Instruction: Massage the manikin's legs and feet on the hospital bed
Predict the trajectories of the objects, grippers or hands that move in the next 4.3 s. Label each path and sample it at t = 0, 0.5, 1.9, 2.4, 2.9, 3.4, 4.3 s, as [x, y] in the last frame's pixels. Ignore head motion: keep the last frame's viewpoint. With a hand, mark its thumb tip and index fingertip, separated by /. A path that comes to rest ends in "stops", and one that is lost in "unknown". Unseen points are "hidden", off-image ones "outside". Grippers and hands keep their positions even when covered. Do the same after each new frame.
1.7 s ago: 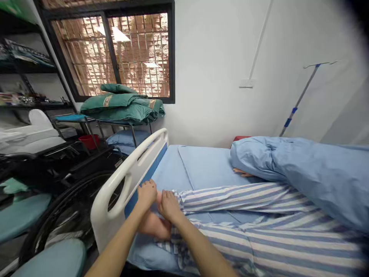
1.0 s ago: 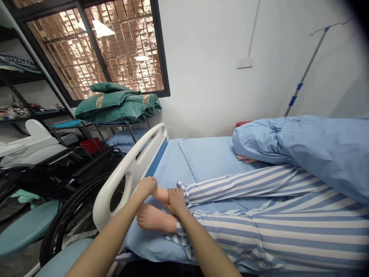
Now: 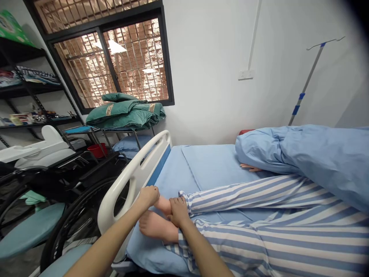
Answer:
manikin leg in striped pajamas: [245, 245] [245, 245] [245, 245] [245, 245] [237, 247] [238, 247] [236, 242]
left hand: [158, 191]/[156, 191] [161, 190]/[160, 188] [159, 193]/[156, 196] [161, 194]/[159, 193] [151, 208]/[149, 207] [156, 208]/[154, 212] [159, 209]/[155, 213]
right hand: [167, 216]/[170, 203] [167, 216]/[170, 202] [168, 217]/[170, 204] [168, 217]/[170, 204] [167, 215]/[170, 204] [164, 215]/[166, 208] [166, 244]/[167, 222]

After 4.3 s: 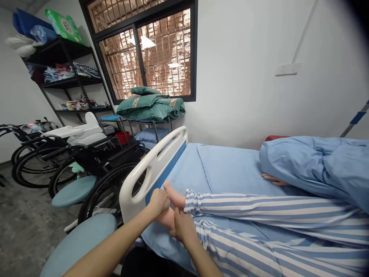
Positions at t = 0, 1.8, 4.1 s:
manikin leg in striped pajamas: [245, 254] [238, 248] [245, 257]
right hand: [173, 233]/[176, 213] [170, 231]/[174, 219] [177, 208]/[176, 199]

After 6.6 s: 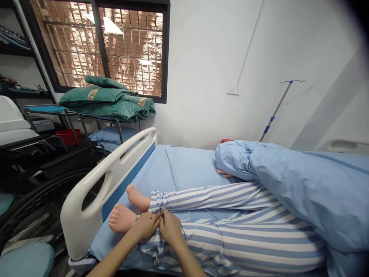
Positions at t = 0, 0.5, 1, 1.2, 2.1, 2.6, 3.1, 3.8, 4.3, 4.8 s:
manikin leg in striped pajamas: [205, 198] [198, 199] stops
manikin leg in striped pajamas: [208, 242] [204, 243] [200, 243] [199, 242] [204, 236] stops
right hand: [164, 218]/[162, 218] [151, 203]/[153, 197] [148, 202]/[149, 195] [154, 200]/[155, 197] [159, 191]/[158, 187] [170, 189]/[168, 190] [170, 192]/[167, 193] [169, 194]/[167, 194] [167, 196]/[164, 196] [161, 196]/[162, 199]

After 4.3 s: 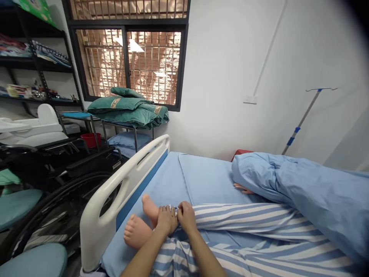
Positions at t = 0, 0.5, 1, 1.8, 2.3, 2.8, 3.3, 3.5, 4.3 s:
left hand: [176, 213]/[174, 207] [175, 219]/[175, 208] [174, 210]/[171, 205] [179, 202]/[180, 206] [178, 196]/[181, 204] [182, 200]/[182, 205] [184, 192]/[186, 199] [186, 201]/[186, 199] [193, 192]/[194, 200]
right hand: [182, 209]/[180, 210] [177, 209]/[178, 213] [179, 206]/[178, 212] [184, 200]/[181, 209] [183, 199]/[181, 208] [185, 194]/[185, 203] [190, 196]/[187, 204] [190, 196]/[187, 203] [197, 195]/[192, 202]

